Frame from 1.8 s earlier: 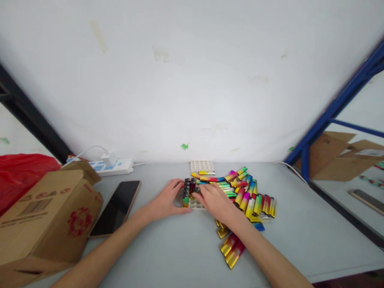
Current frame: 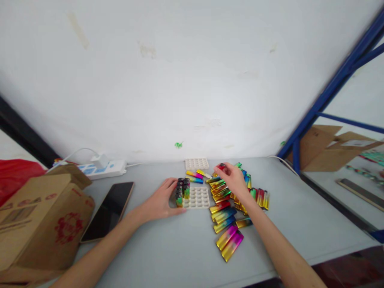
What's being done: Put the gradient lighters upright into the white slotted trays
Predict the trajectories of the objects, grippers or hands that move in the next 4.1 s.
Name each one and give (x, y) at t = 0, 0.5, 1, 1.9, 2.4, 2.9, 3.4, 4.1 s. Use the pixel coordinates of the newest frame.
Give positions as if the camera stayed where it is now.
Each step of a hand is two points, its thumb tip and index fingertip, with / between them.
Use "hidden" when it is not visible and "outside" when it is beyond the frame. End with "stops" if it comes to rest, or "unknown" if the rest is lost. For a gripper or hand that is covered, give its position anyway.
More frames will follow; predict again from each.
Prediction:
red-gold gradient lighter: (220, 169) (214, 170) (217, 177) (194, 193) (190, 192) (187, 194) stops
green-gold gradient lighter: hidden hidden hidden hidden (220, 183) (218, 184) (218, 168) (208, 183)
right hand: (215, 167)/(217, 170) (208, 169)/(210, 178) (209, 172)/(215, 185) (187, 197)/(190, 197) (184, 199)/(189, 194) (222, 184)/(220, 182) (221, 170)/(220, 168) (198, 179)/(206, 190)

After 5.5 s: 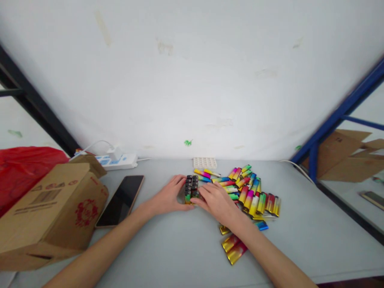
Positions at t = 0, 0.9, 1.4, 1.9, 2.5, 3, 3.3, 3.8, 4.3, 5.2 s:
blue-gold gradient lighter: (221, 180) (220, 178) (226, 171) (226, 173) (224, 184) (219, 183) (218, 180) (206, 181) (202, 180) (202, 180)
right hand: (190, 202)/(198, 200) (222, 180)/(221, 178) (222, 171)/(223, 173) (218, 170)/(223, 182) (214, 177)/(219, 187) (210, 180)/(216, 191) (209, 178)/(213, 186) (204, 181)/(207, 187) (212, 180)/(211, 177) (227, 175)/(226, 175)

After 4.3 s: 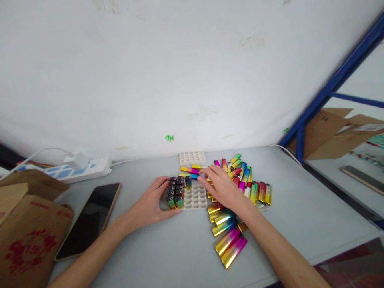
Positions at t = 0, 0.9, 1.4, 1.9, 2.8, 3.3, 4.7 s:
magenta-gold gradient lighter: (217, 164) (214, 167) (216, 164) (216, 171) (212, 177) (211, 179) (187, 186)
right hand: (200, 178)/(199, 175) (217, 169)/(215, 168) (208, 165)/(209, 163) (206, 165)/(216, 180) (202, 173)/(209, 184) (201, 174)/(210, 186) (215, 167)/(215, 166)

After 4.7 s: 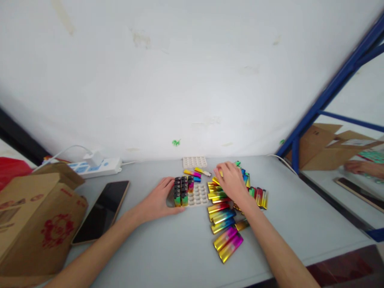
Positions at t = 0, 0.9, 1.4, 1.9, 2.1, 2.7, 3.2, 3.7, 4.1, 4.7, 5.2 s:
green-gold gradient lighter: hidden (233, 171) (232, 173) (223, 163) (221, 171) (212, 181) (203, 186) (193, 188) stops
magenta-gold gradient lighter: (231, 247) (231, 247) (231, 247) (231, 247) (231, 247) (231, 247) (231, 247) (231, 247) (231, 247) (231, 247) (229, 236)
right hand: (216, 171)/(216, 170) (228, 171)/(228, 168) (227, 174)/(228, 172) (227, 160)/(227, 160) (222, 161)/(219, 166) (203, 179)/(209, 188) (199, 180)/(200, 185) (189, 195)/(194, 193) (210, 174)/(210, 178) (257, 228)/(251, 216) (229, 238)/(223, 232)

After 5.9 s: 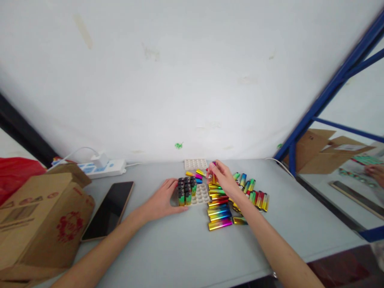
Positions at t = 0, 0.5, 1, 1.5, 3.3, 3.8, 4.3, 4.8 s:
magenta-gold gradient lighter: (214, 172) (213, 179) (211, 178) (200, 190) (197, 191) stops
right hand: (209, 164)/(211, 172) (211, 167)/(215, 186) (210, 166)/(209, 184) (197, 182)/(200, 187) unknown

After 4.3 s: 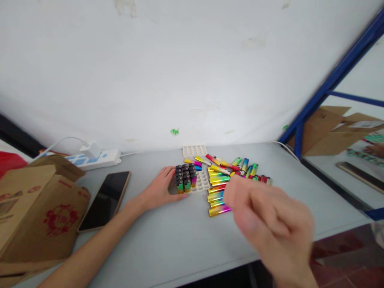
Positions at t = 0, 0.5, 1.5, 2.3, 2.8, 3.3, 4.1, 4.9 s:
white slotted tray: (194, 183) (194, 183) (194, 183) (193, 178) (193, 179) (193, 179) (190, 180) (187, 184)
blue-gold gradient lighter: (220, 202) (221, 202) (217, 182) (208, 160) (208, 169) (204, 173) (198, 179) (185, 187)
left hand: (187, 196)/(183, 175) (187, 196)/(183, 175) (187, 196)/(183, 175) (185, 189)/(180, 171) (185, 189)/(180, 171) (185, 189)/(180, 171) (186, 190)/(181, 172) (179, 197)/(180, 174)
right hand: (235, 184)/(263, 215) (232, 203)/(227, 201) (224, 178)/(221, 177) (204, 155)/(204, 167) (204, 155)/(208, 175) unknown

